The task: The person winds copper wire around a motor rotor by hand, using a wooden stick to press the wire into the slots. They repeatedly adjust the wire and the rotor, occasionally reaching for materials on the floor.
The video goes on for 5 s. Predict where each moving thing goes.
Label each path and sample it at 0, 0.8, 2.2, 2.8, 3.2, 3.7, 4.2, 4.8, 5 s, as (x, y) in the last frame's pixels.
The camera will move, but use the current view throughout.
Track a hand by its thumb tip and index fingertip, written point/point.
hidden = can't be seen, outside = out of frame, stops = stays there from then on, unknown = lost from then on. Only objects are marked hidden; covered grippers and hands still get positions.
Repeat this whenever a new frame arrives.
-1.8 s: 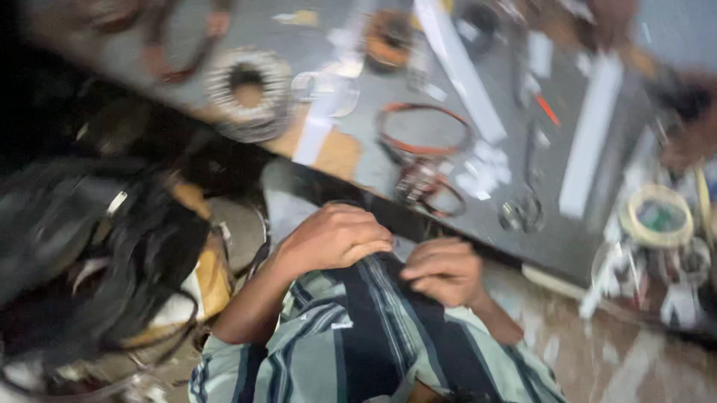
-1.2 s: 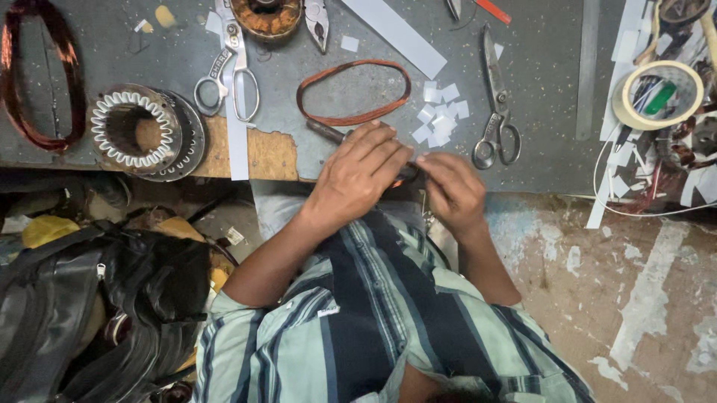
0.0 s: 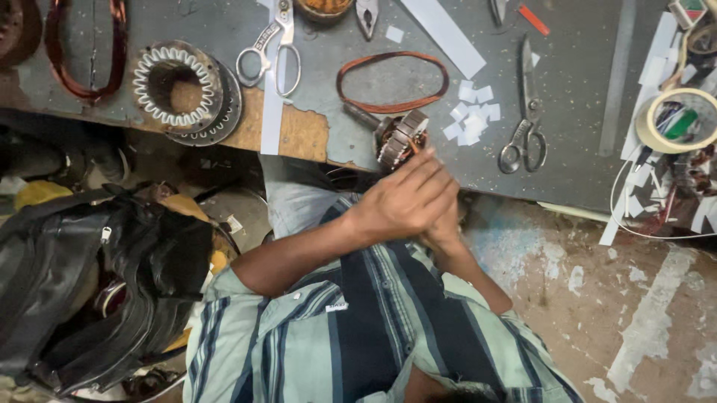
motor rotor with shaft and copper windings: (401, 139) (427, 139) (422, 137) stops
small white insulation paper piece: hidden hidden (425, 200) (437, 165) (428, 146) (430, 146) (428, 142) hidden hidden
left hand: (439, 200)/(449, 181) (435, 205)/(441, 179) (414, 202)/(419, 186) (401, 158)/(401, 143) (405, 149)/(406, 124) (406, 149)/(407, 126) (404, 146)/(406, 124) (404, 146)/(406, 122) (396, 151)/(397, 120)
right hand: (409, 190)/(423, 166) (441, 178)/(444, 168) (426, 213)/(435, 198) (438, 174)/(447, 175) (436, 152)/(441, 149) (435, 152)/(441, 148) (423, 159)/(437, 144) (424, 162)/(427, 143) (456, 158)/(462, 134)

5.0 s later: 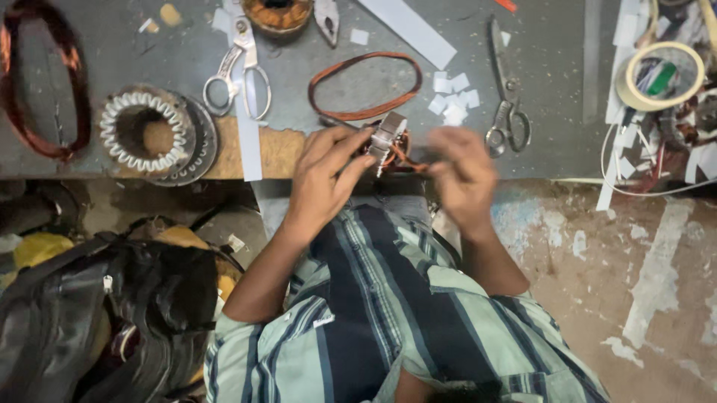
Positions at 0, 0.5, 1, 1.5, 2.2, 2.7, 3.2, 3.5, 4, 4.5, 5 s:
small white insulation paper piece: hidden (454, 130) (424, 164) (400, 191) (397, 161) (388, 161) hidden hidden hidden hidden hidden
left hand: (368, 160)/(364, 129) (358, 187)/(355, 169) (389, 208)/(391, 194) (391, 197)/(397, 178) (360, 167)/(353, 149) (361, 171)/(358, 156) (396, 191)/(413, 160) (416, 202)/(422, 182) (381, 201)/(386, 192) (368, 180)/(372, 170) (363, 178)/(374, 167)
right hand: (430, 159)/(431, 135) (442, 169)/(441, 132) (432, 191)/(441, 172) (406, 203)/(411, 184) (404, 174)/(407, 167) (389, 171)/(393, 154) (416, 194)/(438, 150) (407, 181)/(415, 150) (398, 179)/(402, 166) (397, 182)/(401, 168) (393, 186)/(401, 172)

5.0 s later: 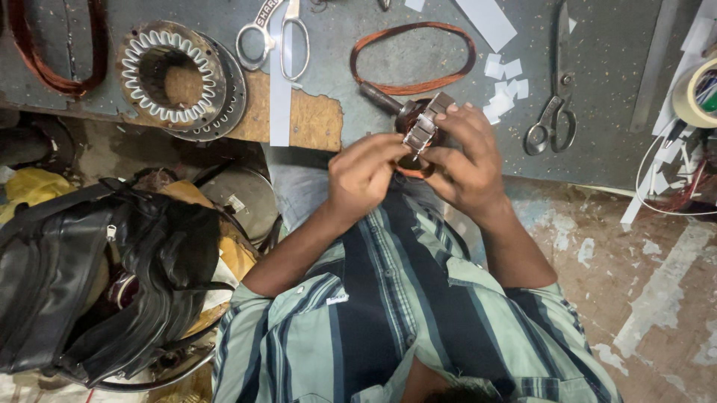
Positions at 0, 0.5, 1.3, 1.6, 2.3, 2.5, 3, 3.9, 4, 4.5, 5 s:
small white insulation paper piece: (452, 111) (452, 111) (452, 111) (452, 111) (452, 111) (446, 156) (418, 174) (416, 146) (421, 147) hidden hidden
left hand: (386, 156)/(401, 145) (379, 148)/(394, 141) (401, 127)/(409, 83) (400, 129)/(411, 88) (379, 155)/(357, 103) (396, 189)/(393, 168) (407, 180)/(413, 161) (398, 141)/(400, 120) (395, 140)/(398, 122) (398, 150)/(404, 140) (402, 156)/(401, 137)
right hand: (417, 167)/(429, 153) (422, 169)/(428, 154) (439, 141)/(449, 140) (435, 139)/(445, 139) (466, 150)/(477, 124) (440, 182)/(453, 166) (426, 188)/(431, 169) (424, 160)/(426, 150) (426, 162)/(429, 150) (439, 151)/(451, 127) (439, 150)/(447, 137)

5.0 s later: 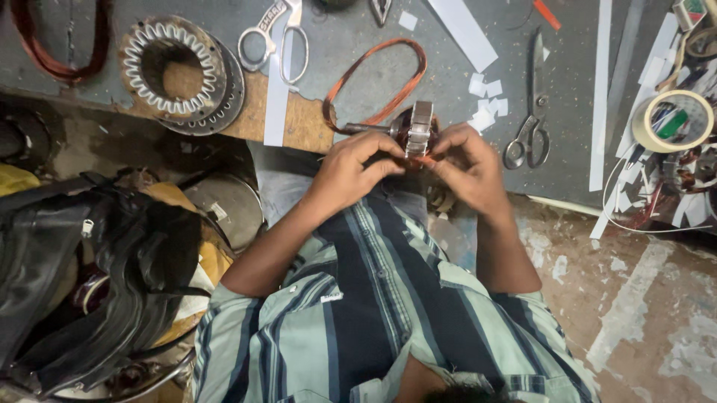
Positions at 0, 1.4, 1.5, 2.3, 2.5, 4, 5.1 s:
left hand: (398, 167)/(398, 150) (409, 160)/(412, 152) (408, 162)/(415, 153) (395, 152)/(390, 126) (394, 151)/(393, 117) (402, 126)/(404, 113) (400, 165)/(403, 152)
right hand: (432, 164)/(439, 152) (405, 206)/(422, 178) (406, 200)/(424, 174) (424, 158)/(435, 153) (427, 154)/(438, 149) (431, 136)/(432, 127) (430, 162)/(436, 153)

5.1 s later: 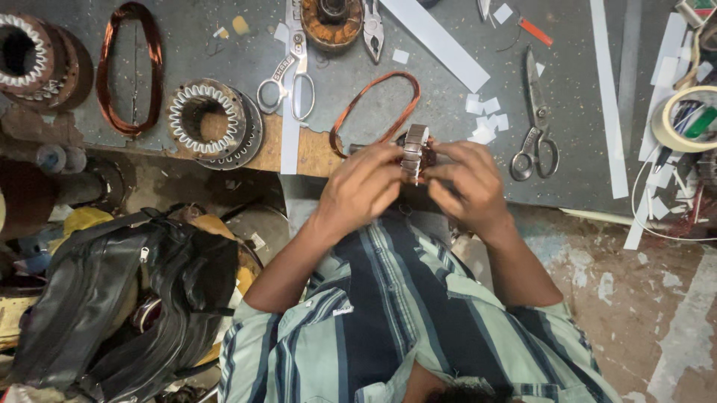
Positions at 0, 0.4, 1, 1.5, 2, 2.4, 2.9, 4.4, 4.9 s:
small white insulation paper piece: hidden hidden hidden (475, 150) (440, 176) (430, 183) (415, 192) (418, 142) hidden
left hand: (398, 184)/(397, 172) (400, 149)/(393, 122) (395, 151)/(398, 140) (375, 171)/(376, 147) (387, 195)/(390, 176) (413, 205)/(420, 191) (405, 193)/(409, 182) (408, 169)/(401, 132) (403, 168)/(398, 131)
right hand: (429, 180)/(432, 171) (426, 149)/(434, 130) (429, 154)/(433, 148) (466, 180)/(476, 156) (436, 211)/(446, 183) (428, 205)/(429, 199) (424, 197)/(426, 189) (432, 147)/(431, 136) (422, 161)/(424, 142)

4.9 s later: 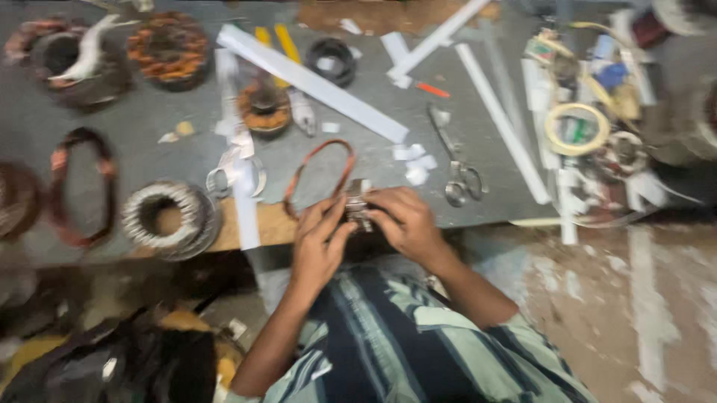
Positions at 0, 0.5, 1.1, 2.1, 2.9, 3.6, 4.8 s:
left hand: (356, 222)/(346, 191) (362, 220)/(347, 202) (361, 221)/(345, 205) (356, 215)/(342, 205) (348, 203)/(335, 195) (340, 229)/(331, 211) (349, 207)/(348, 188)
right hand: (371, 214)/(370, 197) (364, 229)/(377, 198) (367, 226)/(378, 208) (368, 225)/(376, 191) (376, 210)/(368, 189) (370, 227)/(375, 207) (387, 211)/(391, 191)

